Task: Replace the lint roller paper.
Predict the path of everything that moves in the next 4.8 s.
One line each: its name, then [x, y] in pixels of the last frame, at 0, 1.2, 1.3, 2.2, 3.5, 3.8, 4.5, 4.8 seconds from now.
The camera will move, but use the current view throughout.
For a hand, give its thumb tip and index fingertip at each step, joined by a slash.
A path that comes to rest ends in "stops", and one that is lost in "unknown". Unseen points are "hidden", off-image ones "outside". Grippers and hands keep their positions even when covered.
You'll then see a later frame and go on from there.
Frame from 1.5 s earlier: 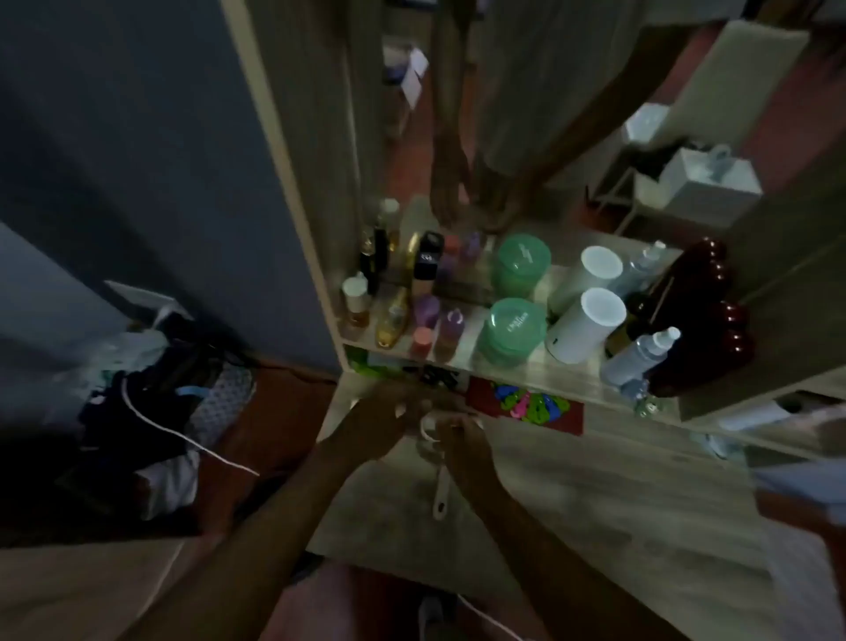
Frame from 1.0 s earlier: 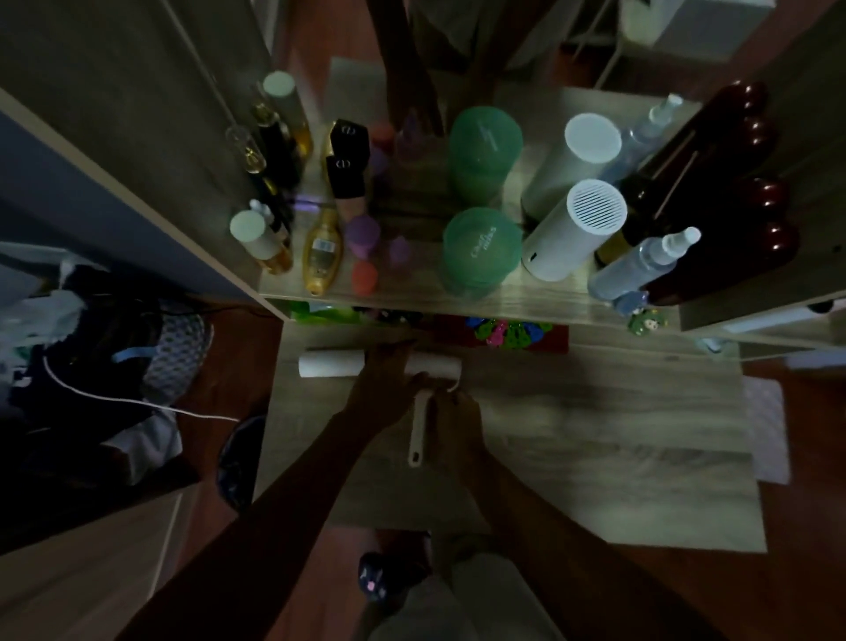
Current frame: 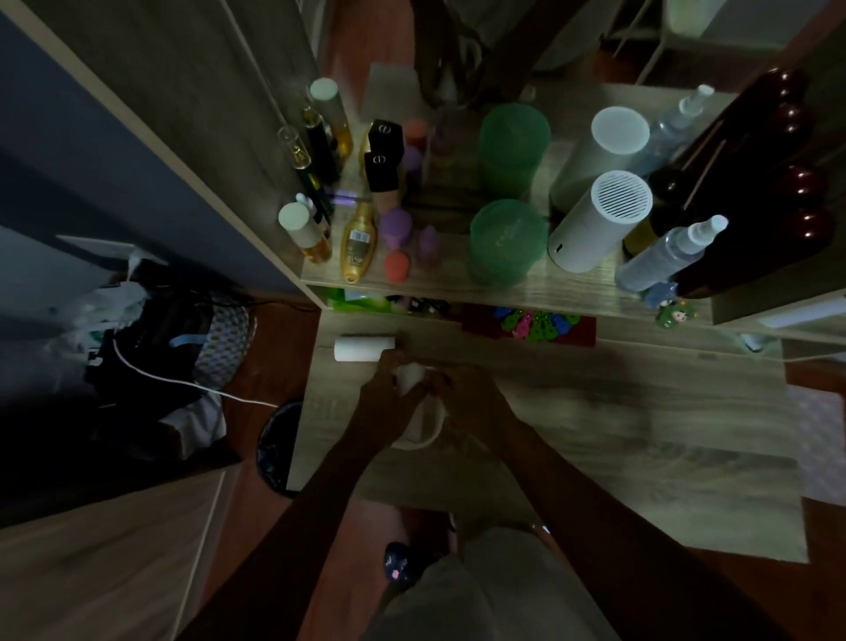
white lint roller handle: [438, 420] [484, 403] [491, 400] [513, 391] stops
thin white lint paper roll: [411, 397] [424, 387] [428, 388] [427, 393] [390, 420] [384, 418] [365, 389] [375, 375]
round white end cap: hidden hidden hidden hidden hidden [430, 375] [406, 389] [406, 389]
left hand: [426, 378]/[408, 356] [427, 351]/[414, 357] [426, 357]/[418, 355] [433, 359]/[438, 370] [397, 393]/[397, 406] [396, 388]/[402, 410] [356, 362]/[374, 382] [378, 362]/[380, 366]
right hand: [433, 371]/[426, 378] [479, 367]/[476, 382] [489, 366]/[488, 380] [441, 360]/[441, 358] [424, 405]/[415, 394] [427, 372]/[438, 370] [418, 399]/[416, 387] [401, 423]/[415, 395]

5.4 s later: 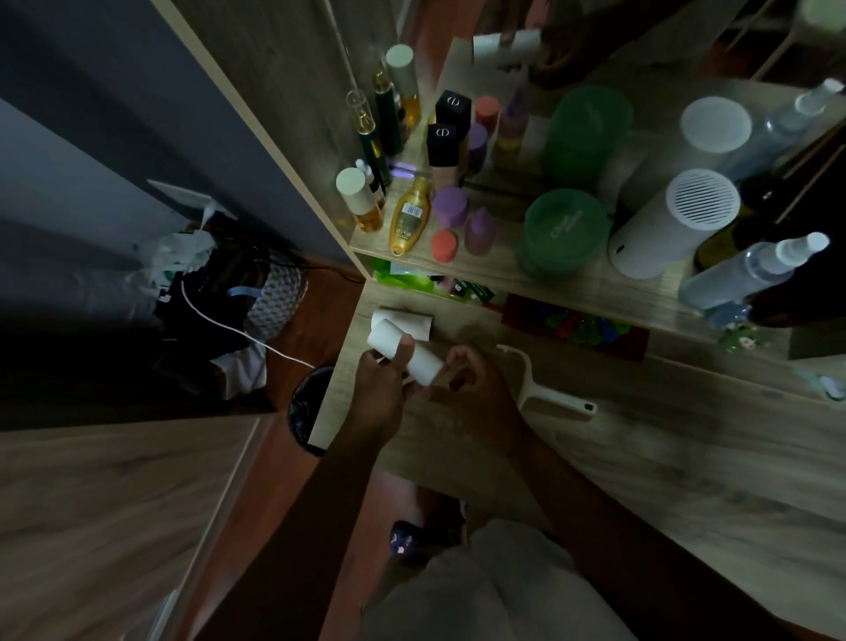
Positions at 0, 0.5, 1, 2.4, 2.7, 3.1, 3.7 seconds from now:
thin white lint paper roll: [406, 353] [405, 351] [409, 349] [419, 336] [420, 336] [423, 339] [406, 356]
round white end cap: hidden hidden hidden hidden hidden [463, 354] [463, 374]
left hand: [410, 338]/[411, 345] [408, 336]/[410, 343] [413, 335]/[416, 347] [426, 326]/[413, 319] [429, 327]/[417, 321] [429, 331]/[419, 324] [413, 341]/[390, 333]
right hand: [423, 386]/[443, 366] [422, 379]/[444, 361] [435, 367]/[447, 355] [444, 357]/[452, 352] [446, 358]/[452, 352] [444, 361]/[454, 354] [464, 363]/[467, 365]

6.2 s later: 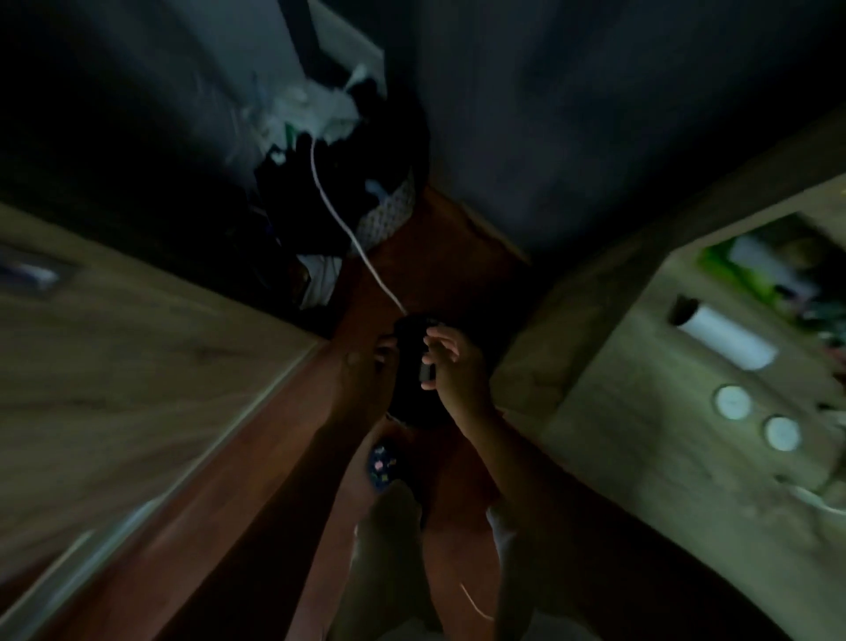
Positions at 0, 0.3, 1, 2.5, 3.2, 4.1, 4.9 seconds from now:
thick white lint paper roll: [724, 334] [724, 334] [726, 351] outside outside [797, 418] [827, 409]
round white end cap: [732, 402] [732, 402] [732, 402] outside outside [774, 376] [795, 366]
round white end cap: [783, 434] [783, 434] [783, 434] [783, 434] [783, 434] [780, 444] outside
right hand: [434, 340]/[428, 332] [658, 334]/[645, 331] [742, 417]/[748, 379] outside outside [777, 447]/[791, 448] outside

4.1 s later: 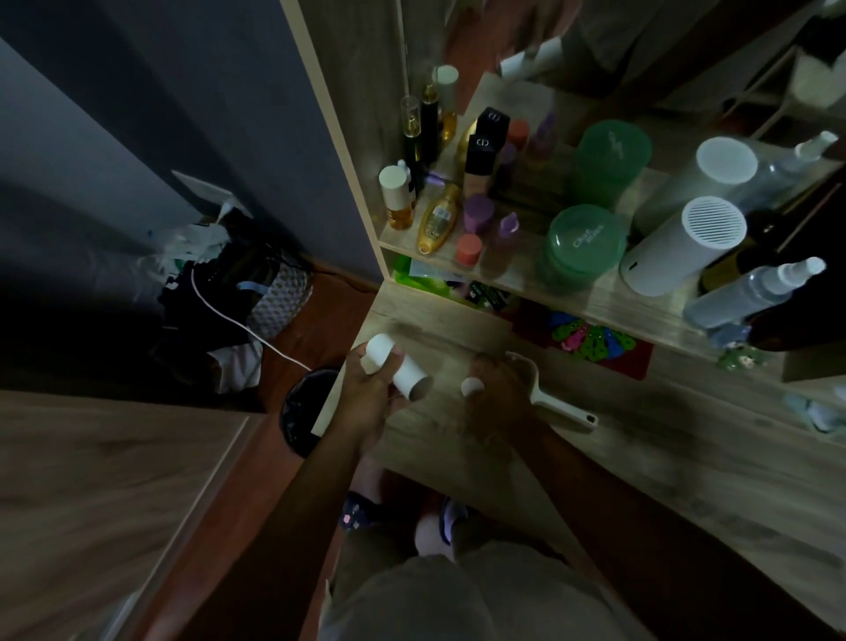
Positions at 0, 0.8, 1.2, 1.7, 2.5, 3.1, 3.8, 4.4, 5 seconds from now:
white lint roller handle: [545, 399] [545, 399] [545, 399] [545, 399] [545, 399] [542, 406] [471, 374] [413, 330] [378, 275]
thick white lint paper roll: [398, 367] [392, 357] [398, 350] [404, 349] [428, 345] [440, 341] [397, 347] [328, 328] [214, 269]
round white end cap: [378, 346] [367, 338] [371, 331] [377, 335] [404, 324] hidden hidden hidden hidden
round white end cap: [472, 387] [419, 374] [423, 364] [430, 363] [448, 368] hidden hidden hidden [297, 341]
left hand: [402, 349]/[384, 345] [391, 335]/[379, 337] [394, 325]/[390, 336] [401, 325]/[394, 339] [430, 327]/[410, 324] [448, 336]/[425, 310] [408, 336]/[390, 305] [342, 311]/[320, 262] [249, 249]/[206, 163]
right hand: [471, 389]/[472, 388] [430, 374]/[434, 367] [429, 366]/[439, 352] [436, 365]/[441, 348] [453, 361]/[472, 358] [493, 361]/[503, 367] [470, 334]/[470, 362] [396, 259]/[405, 289] [333, 170]/[355, 216]

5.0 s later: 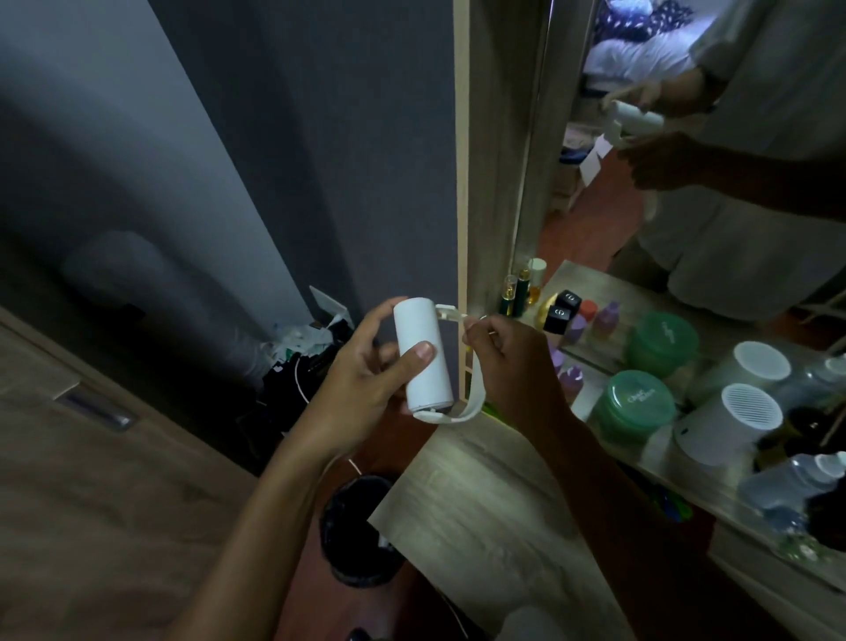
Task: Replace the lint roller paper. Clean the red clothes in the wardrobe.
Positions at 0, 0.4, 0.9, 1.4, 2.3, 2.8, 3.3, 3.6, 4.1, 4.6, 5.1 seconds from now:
white lint roller handle: [475, 386] [482, 385] [482, 387] [477, 396] [472, 405] [471, 402] [341, 371] [113, 370] outside outside [12, 357]
thick white lint paper roll: [423, 354] [426, 352] [424, 355] [416, 369] [415, 382] [426, 388] [301, 362] [96, 369] outside outside [31, 329]
round white end cap: [432, 408] [439, 404] [437, 407] [430, 420] [428, 430] [430, 443] hidden hidden hidden hidden hidden
wooden sliding wardrobe door: [99, 502] [99, 502] [99, 502] [99, 502] [99, 502] [99, 502] [99, 502] [99, 502] [99, 502] [99, 502] outside
left hand: [429, 349]/[414, 303] [430, 341]/[416, 303] [428, 347]/[417, 307] [419, 356]/[409, 321] [415, 372]/[409, 338] [432, 381]/[421, 328] [301, 359]/[285, 295] [83, 369]/[67, 299] outside outside [68, 400]/[70, 416]
right hand: [473, 317]/[473, 344] [476, 314]/[478, 340] [475, 313]/[478, 342] [467, 320]/[471, 345] [461, 328]/[465, 353] [458, 330]/[462, 354] [334, 292]/[340, 323] [125, 289]/[152, 320] outside [1, 361]/[7, 393] [45, 348]/[54, 372]

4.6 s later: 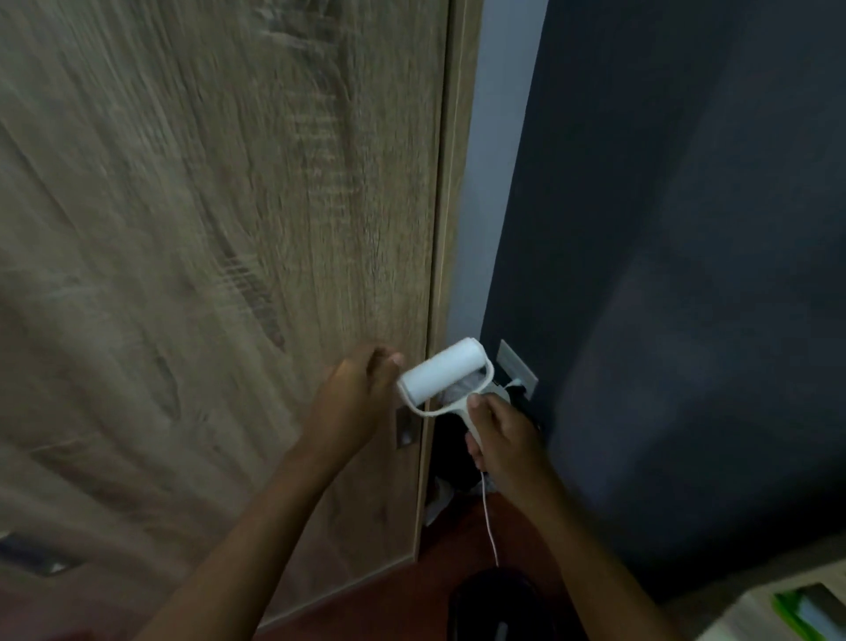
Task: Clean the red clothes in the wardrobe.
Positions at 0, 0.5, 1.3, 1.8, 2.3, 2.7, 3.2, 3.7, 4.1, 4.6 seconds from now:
white lint roller handle: [464, 408] [487, 404] [409, 413] [225, 451] [94, 476] [54, 476] [157, 370] [185, 347] [198, 323] [222, 307]
thick white lint paper roll: [443, 371] [477, 366] [391, 376] [199, 418] [71, 437] [29, 440] [110, 347] [131, 370] [146, 312] [196, 273]
wooden sliding wardrobe door: [218, 278] [239, 310] [68, 344] outside outside outside outside stops
dark red garment: hidden hidden hidden [164, 329] [164, 329] [164, 329] [164, 329] [136, 360] [136, 364] [124, 366]
left hand: [395, 359]/[395, 364] [405, 414]/[394, 427] [306, 445]/[295, 456] [97, 526]/[106, 519] outside outside [41, 402]/[0, 383] [74, 400]/[86, 411] [68, 410]/[79, 429] [55, 417]/[64, 451]
right hand: [471, 398]/[466, 431] [490, 393]/[480, 415] [410, 402]/[412, 431] [212, 459]/[223, 472] [78, 492]/[87, 501] [37, 488]/[48, 507] [153, 381]/[151, 392] [183, 340]/[185, 366] [190, 321]/[179, 332] [209, 294]/[203, 303]

